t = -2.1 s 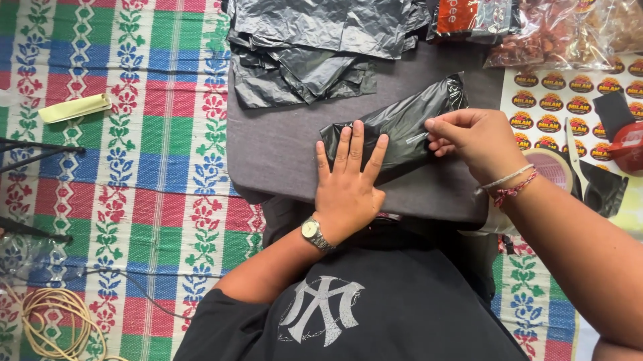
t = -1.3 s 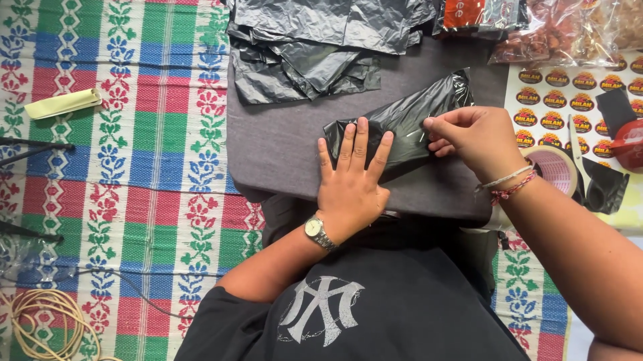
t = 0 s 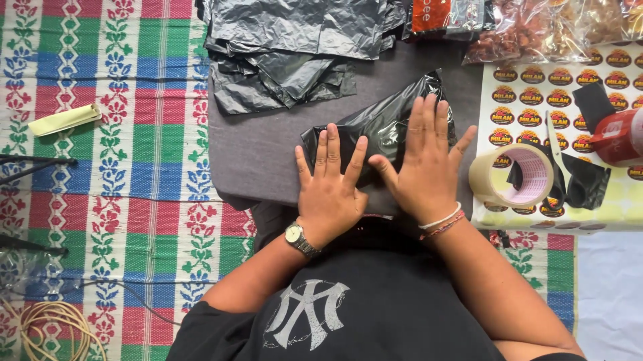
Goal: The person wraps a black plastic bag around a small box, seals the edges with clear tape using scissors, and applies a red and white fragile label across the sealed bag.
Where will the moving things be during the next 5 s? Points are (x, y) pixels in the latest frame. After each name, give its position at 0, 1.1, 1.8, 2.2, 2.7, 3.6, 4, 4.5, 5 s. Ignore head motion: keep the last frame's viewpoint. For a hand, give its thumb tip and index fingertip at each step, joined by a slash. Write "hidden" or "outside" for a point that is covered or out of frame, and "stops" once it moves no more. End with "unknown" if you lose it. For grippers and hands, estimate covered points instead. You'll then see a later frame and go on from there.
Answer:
black plastic-wrapped parcel: (382, 130) (355, 151) (380, 132) (371, 167) (410, 248) (363, 228) (371, 223) stops
left hand: (356, 188)/(365, 138) (321, 199)/(336, 154) (342, 213)/(348, 180) (340, 223)/(356, 217) (378, 259)/(387, 243) (359, 218)/(355, 210) (371, 212)/(371, 210) (363, 201)/(377, 206) (366, 215)/(378, 203)
right hand: (367, 158)/(418, 101) (424, 94)/(420, 98) (362, 228)/(370, 166) (387, 216)/(371, 203) (413, 246)/(437, 218) (371, 219)/(370, 208) (389, 212)/(391, 212) (394, 204)/(394, 205) (393, 207)/(389, 207)

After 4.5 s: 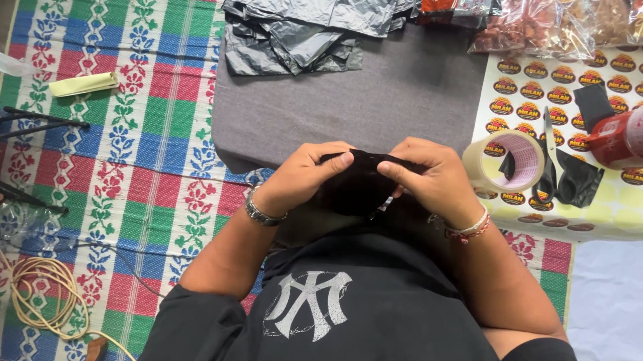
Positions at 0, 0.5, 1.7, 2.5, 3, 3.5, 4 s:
black plastic-wrapped parcel: (362, 182) (357, 184) (366, 181) (367, 174) (377, 171) (386, 174) (409, 127)
left hand: (353, 154)/(367, 163) (353, 165)/(368, 161) (364, 155)/(368, 153) (372, 121)/(376, 118) (383, 105)/(390, 100) (401, 120)/(413, 93) (359, 188)/(379, 136)
right hand: (384, 166)/(384, 168) (383, 173)/(380, 173) (390, 152)/(389, 149) (398, 131)/(398, 128) (419, 117)/(426, 88) (405, 133)/(408, 130) (442, 80)/(450, 88)

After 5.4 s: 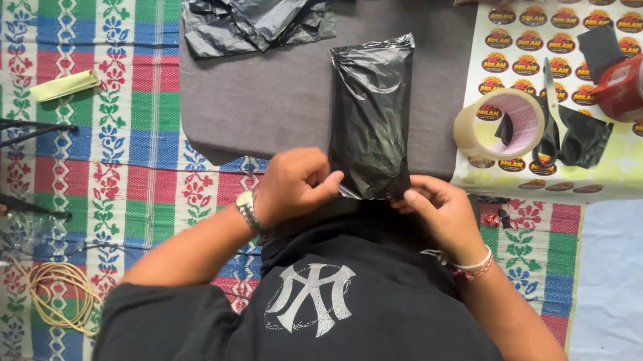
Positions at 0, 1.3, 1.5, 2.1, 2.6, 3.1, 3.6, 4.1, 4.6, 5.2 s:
roll of clear tape: (499, 124) (509, 139) (528, 148) (605, 205) outside (582, 238) (549, 255) (507, 248) (473, 250) (406, 266)
left hand: (342, 178)/(318, 186) (375, 252)/(387, 239) (411, 261)/(423, 249) (454, 181)/(465, 161) (500, 235)/(497, 199) (483, 205)/(477, 201) (430, 192)/(451, 201) (424, 208)/(431, 206) (406, 224)/(411, 221) (349, 238)/(351, 241)
right hand: (407, 194)/(400, 179) (500, 157)/(504, 152) (495, 167)/(507, 158) (494, 197)/(508, 202) (521, 213)/(547, 227) (495, 209)/(517, 208) (495, 245)/(512, 230) (480, 247)/(494, 228) (457, 265)/(470, 246) (414, 298)/(456, 275)

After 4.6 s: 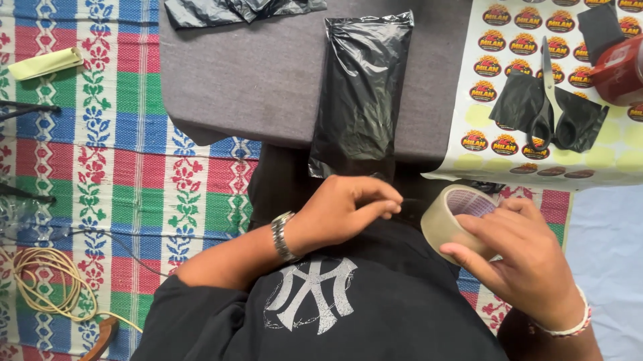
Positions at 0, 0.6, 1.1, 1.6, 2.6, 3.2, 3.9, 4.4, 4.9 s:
roll of clear tape: (459, 222) (406, 244) (416, 236) (449, 213) (440, 200) (433, 201) (439, 199) stops
left hand: (395, 207)/(400, 204) (337, 222)/(338, 224) (331, 211)/(323, 211) (312, 196)/(307, 201) (303, 178)/(297, 186) (301, 172)/(291, 181) (309, 172)/(296, 183) (309, 169)/(299, 178) (306, 162)/(304, 162)
right hand: (445, 249)/(459, 230) (402, 282)/(444, 260) (424, 284)/(437, 246) (423, 229)/(452, 196) (426, 191)/(438, 181) (419, 185)/(435, 182) (428, 186)/(443, 182) (425, 185)/(442, 179) (432, 176)/(447, 177)

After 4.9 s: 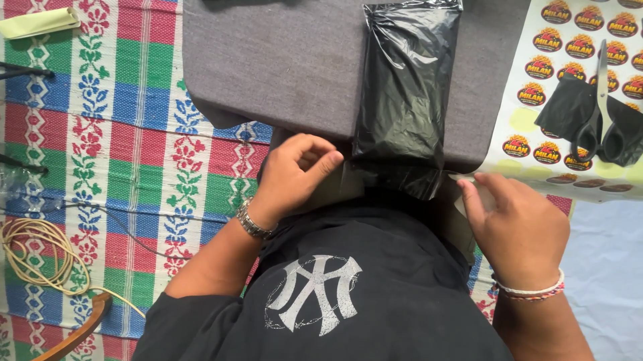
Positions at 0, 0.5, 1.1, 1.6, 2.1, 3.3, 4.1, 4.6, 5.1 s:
black plastic-wrapped parcel: (407, 90) (406, 90) (403, 90) (403, 97) (402, 98) (374, 76) (372, 74) (368, 73) (360, 66)
roll of clear tape: (475, 201) (475, 202) (466, 206) (471, 219) (473, 213) (531, 138) (514, 131) stops
scissors with dark handles: (602, 100) (602, 100) (602, 100) (602, 100) (602, 100) (602, 100) (602, 100) (591, 114) (592, 138)
left hand: (339, 156)/(335, 155) (356, 166)/(352, 173) (341, 157)/(338, 157) (334, 133)/(409, 154) (338, 152)/(410, 161) (366, 125)/(403, 146) (380, 164)/(398, 149) (367, 194)/(343, 200) (448, 150)/(453, 129)
right hand: (466, 180)/(482, 181) (467, 182)/(482, 178) (455, 189)/(470, 182) (463, 203)/(478, 197) (464, 198)/(480, 190) (479, 148)/(498, 137) (626, 129)/(629, 123) (582, 154)/(603, 131) (601, 191)/(634, 130)

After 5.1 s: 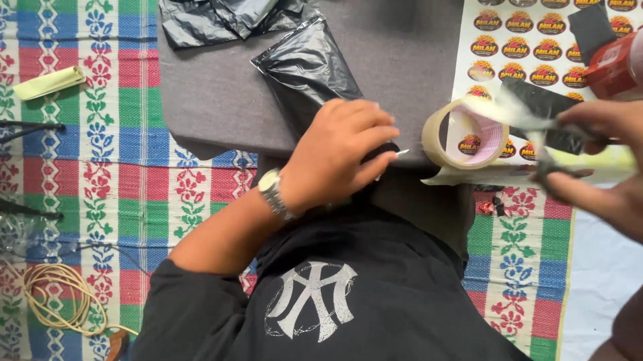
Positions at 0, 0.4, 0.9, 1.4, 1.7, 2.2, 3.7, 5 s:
black plastic-wrapped parcel: (316, 88) (319, 87) (319, 82) (318, 85) (316, 85) (318, 85) (294, 85) (308, 103)
roll of clear tape: (465, 135) (465, 135) (465, 135) (465, 135) (465, 135) (465, 135) (483, 87) (471, 118)
scissors with dark handles: (532, 128) (443, 150) (450, 152) (456, 153) (460, 154) (578, 90) (544, 86) (544, 86)
left hand: (394, 155)/(395, 136) (400, 146)/(389, 146) (396, 134)/(388, 143) (397, 137)/(385, 143) (397, 134)/(388, 139) (396, 136)/(393, 139) (374, 130)/(376, 124) (283, 150)/(305, 135)
right hand: (551, 177)/(567, 117) (481, 135)/(486, 152) (431, 128)/(436, 157) (440, 142)/(449, 164) (504, 122)/(502, 151) (569, 122)/(600, 92) (427, 125)/(433, 121) (363, 162)/(357, 114)

